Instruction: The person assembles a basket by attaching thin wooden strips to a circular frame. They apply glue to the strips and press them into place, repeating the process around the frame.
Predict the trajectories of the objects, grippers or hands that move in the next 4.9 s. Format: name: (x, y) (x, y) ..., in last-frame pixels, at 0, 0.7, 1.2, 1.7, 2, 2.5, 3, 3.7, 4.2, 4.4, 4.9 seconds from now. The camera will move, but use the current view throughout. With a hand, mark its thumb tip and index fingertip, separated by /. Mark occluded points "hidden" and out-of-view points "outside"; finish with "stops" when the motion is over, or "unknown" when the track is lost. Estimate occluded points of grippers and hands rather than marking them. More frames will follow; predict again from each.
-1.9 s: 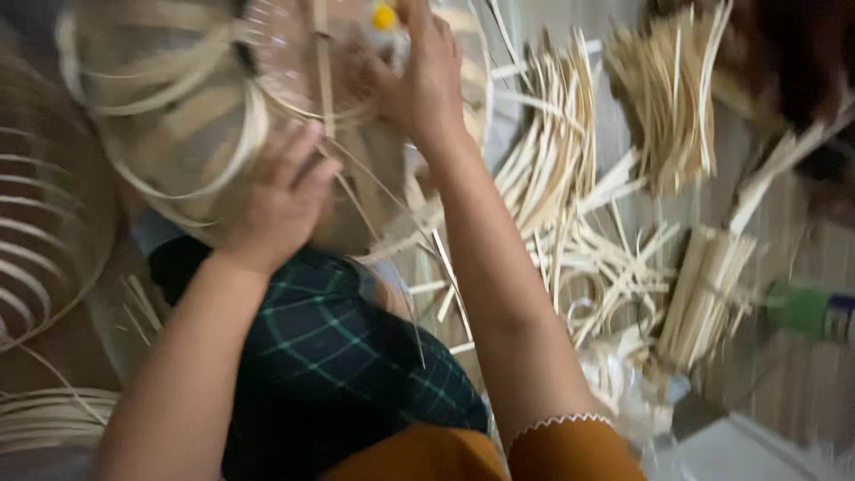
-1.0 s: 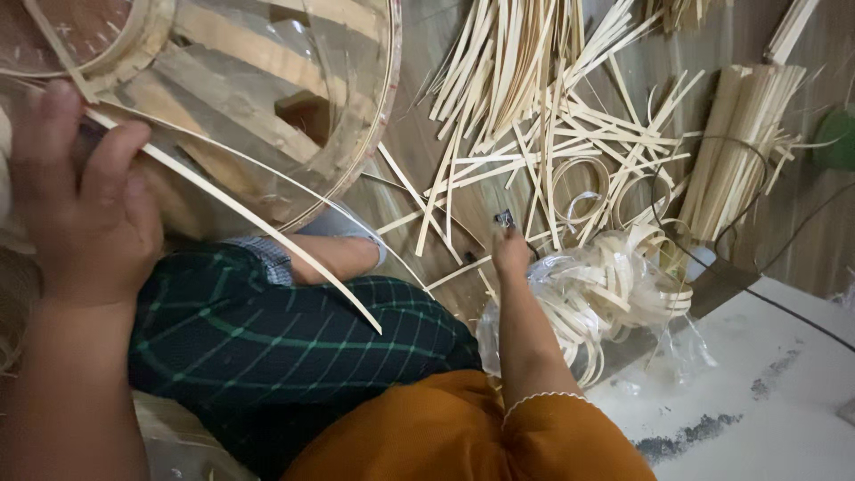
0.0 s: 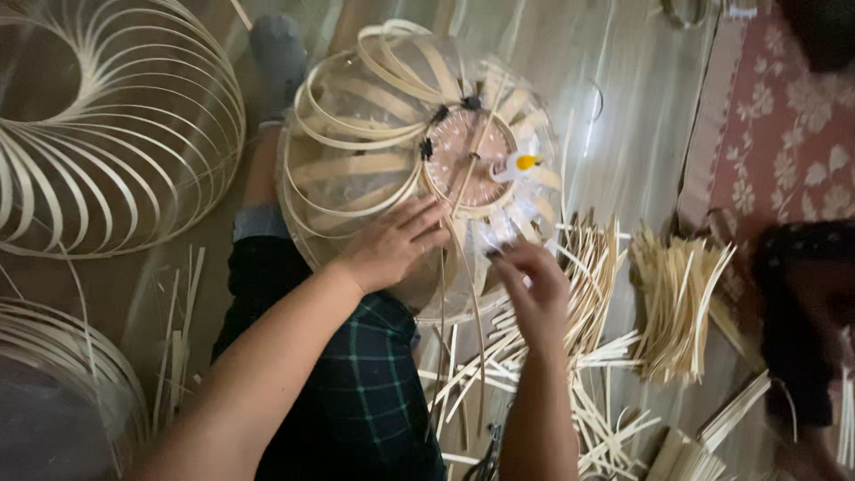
round wooden basket frame: (421, 174) (402, 160) (405, 161) (408, 154) (409, 153) (411, 158) (410, 159) (406, 162) (397, 158) stops
black binder clip: (494, 254) (462, 251) (458, 248) (462, 253) (460, 255) (460, 251) (462, 251) (448, 165) (429, 169) (417, 165) (421, 165)
pair of thin wooden strips: (457, 294) (427, 282) (426, 276) (432, 281) (431, 285) (437, 285) (437, 287) (437, 267) (428, 263) stops
right hand: (503, 268)/(507, 261) (449, 242)/(459, 238) (445, 239)/(454, 236) (451, 245)/(458, 243) (450, 244)/(457, 240) (447, 240)/(457, 237) (447, 240)/(456, 238) (454, 179)/(464, 156) (445, 174)/(454, 162) (433, 168)/(439, 160) (432, 172)/(444, 156)

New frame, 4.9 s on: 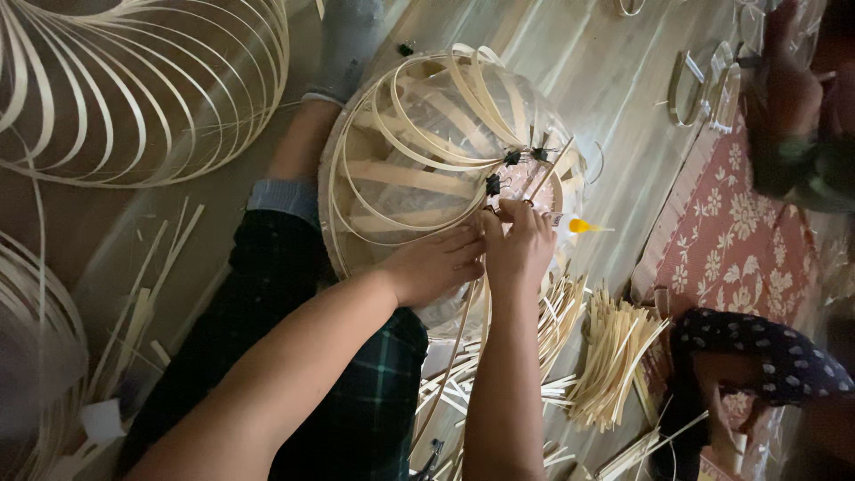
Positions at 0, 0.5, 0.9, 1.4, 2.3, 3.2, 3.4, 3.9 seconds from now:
round wooden basket frame: (452, 187) (463, 192) (457, 191) (487, 202) (499, 203) (444, 173) (435, 162) (445, 175)
pair of thin wooden strips: (468, 305) (485, 316) (480, 315) (478, 298) (514, 326) (524, 301) stops
left hand: (461, 281)/(478, 272) (464, 275)/(476, 267) (454, 277)/(473, 271) (479, 270)/(504, 267) (481, 271)/(509, 270) (333, 243)/(321, 216) (330, 233)/(330, 209) (354, 272)/(352, 266)
right hand: (486, 214)/(503, 203) (498, 344)/(506, 333) (460, 352)/(471, 337) (469, 342)/(463, 330) (365, 348)/(360, 344) (366, 338)/(370, 334) (367, 346)/(370, 332) (419, 388)/(421, 378)

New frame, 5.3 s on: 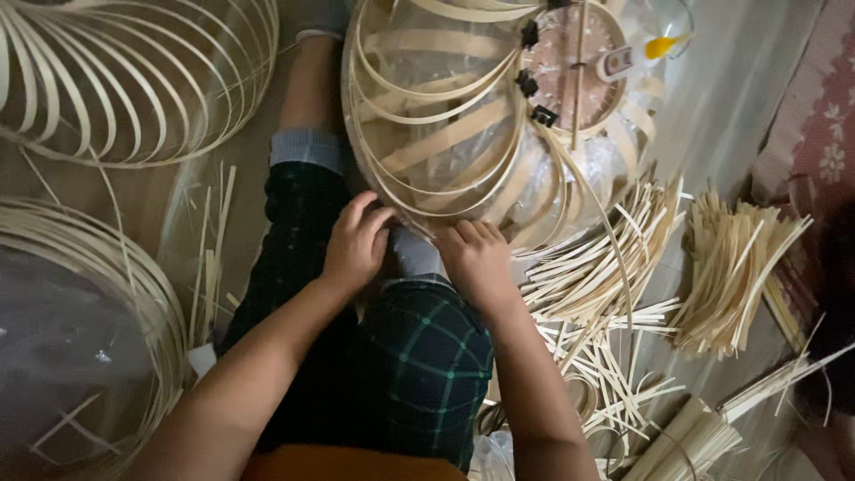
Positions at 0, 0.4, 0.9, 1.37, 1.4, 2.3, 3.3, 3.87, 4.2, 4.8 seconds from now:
round wooden basket frame: (505, 100) (499, 108) (499, 111) (499, 112) (498, 113) (495, 111) (496, 126) (487, 137) (478, 144) (489, 141)
pair of thin wooden strips: (601, 214) (601, 214) (601, 214) (601, 214) (601, 214) (601, 214) (601, 214) (575, 190) (570, 204) (545, 191)
left hand: (382, 232)/(390, 209) (383, 232)/(400, 217) (378, 232)/(402, 215) (375, 230)/(401, 216) (375, 230)/(402, 216) (378, 228)/(404, 215) (372, 226)/(399, 210) (387, 242)/(416, 227) stops
right hand: (438, 239)/(438, 230) (438, 236)/(429, 225) (431, 232)/(429, 224) (436, 232)/(429, 221) (436, 232)/(429, 221) (436, 233)/(431, 227) (425, 233)/(428, 234) (567, 309)/(598, 279) (572, 367)/(559, 328) (457, 255)/(453, 244)

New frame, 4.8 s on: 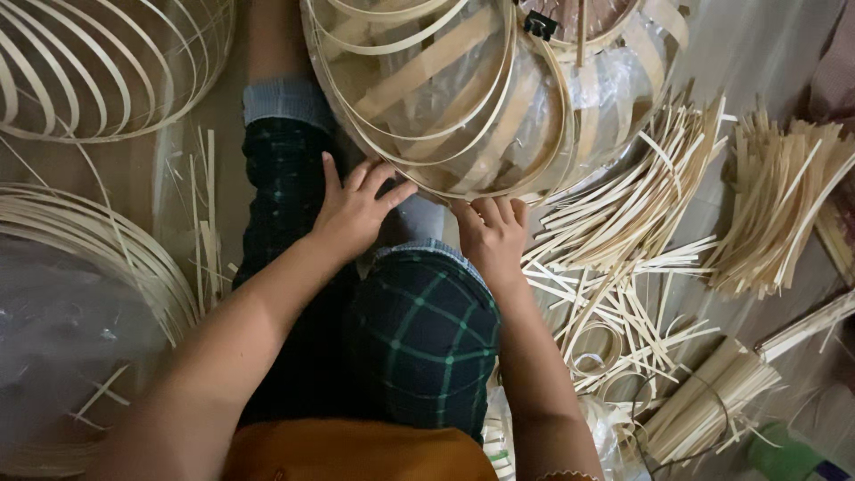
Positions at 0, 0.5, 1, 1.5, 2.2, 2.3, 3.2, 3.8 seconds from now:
round wooden basket frame: (492, 73) (493, 74) (491, 69) (501, 35) (496, 19) (490, 19) (484, 17) (494, 56)
pair of thin wooden strips: (558, 134) (558, 135) (554, 139) (571, 153) (567, 141) (556, 132) (571, 144) (475, 140)
left hand: (384, 207)/(411, 186) (386, 208)/(412, 186) (387, 211)/(413, 190) (376, 211)/(408, 184) (509, 178)/(543, 147) (524, 162)/(561, 119) (512, 191)/(550, 161) (406, 214)/(425, 192)
right hand: (460, 214)/(454, 203) (458, 212)/(450, 194) (447, 216)/(435, 194) (511, 218)/(518, 203) (532, 166)/(548, 142) (533, 166)/(547, 145) (579, 206)/(582, 195) (549, 213)/(554, 202)

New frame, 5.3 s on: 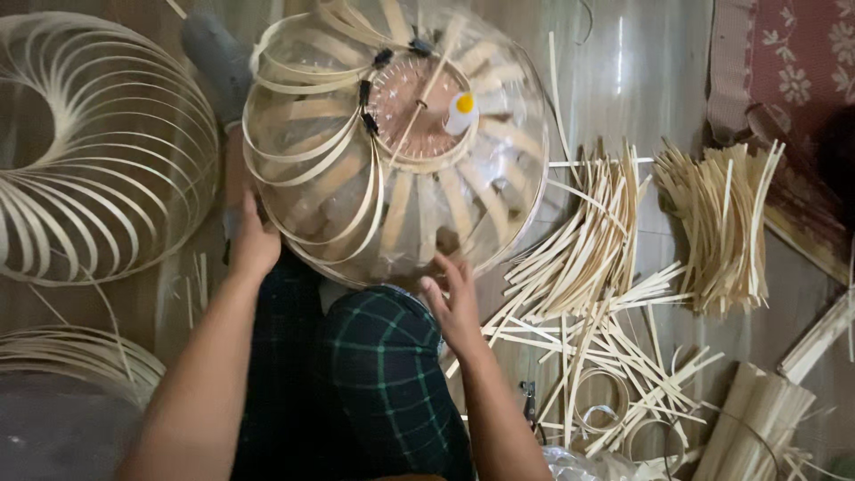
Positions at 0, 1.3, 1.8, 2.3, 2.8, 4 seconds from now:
pair of thin wooden strips: hidden hidden (553, 317) (469, 269) (475, 285) (478, 285)
left hand: (277, 219)/(245, 185) (272, 286)/(267, 271) (281, 241)/(275, 218) (475, 232)/(484, 209) (481, 238)/(489, 228) (485, 247)/(493, 237)
right hand: (427, 280)/(437, 251) (522, 298)/(544, 294) (535, 347)/(541, 336) (474, 363)/(486, 339) (495, 417)/(510, 350) (459, 308)/(483, 251)

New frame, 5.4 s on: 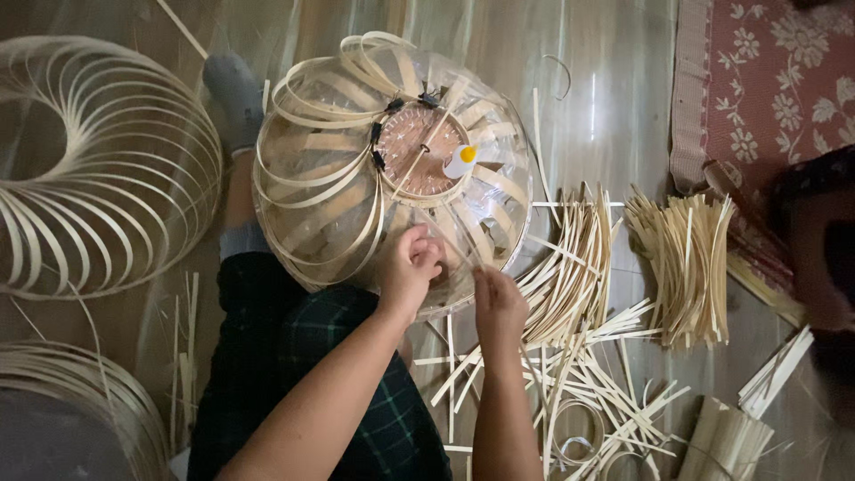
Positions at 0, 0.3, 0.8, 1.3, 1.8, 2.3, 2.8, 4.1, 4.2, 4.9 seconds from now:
pair of thin wooden strips: (474, 261) (472, 242) (463, 242) (465, 246) (436, 224) (414, 209) (485, 183) (488, 150) (489, 152) (488, 159)
left hand: (434, 249)/(431, 236) (446, 257)/(447, 230) (437, 242)/(429, 203) (425, 241)/(421, 199) (374, 217)/(376, 174) (374, 218)/(385, 184) (370, 223)/(381, 185) (411, 237)/(426, 203) (411, 236)/(428, 202) (416, 239)/(440, 203)
right hand: (477, 273)/(481, 270) (475, 254)/(478, 249) (468, 257)/(471, 249) (469, 257)/(471, 251) (451, 252)/(447, 223) (438, 231)/(431, 201) (508, 199)/(505, 193) (476, 174)/(477, 170) (476, 175)/(477, 172) (472, 180)/(477, 179)

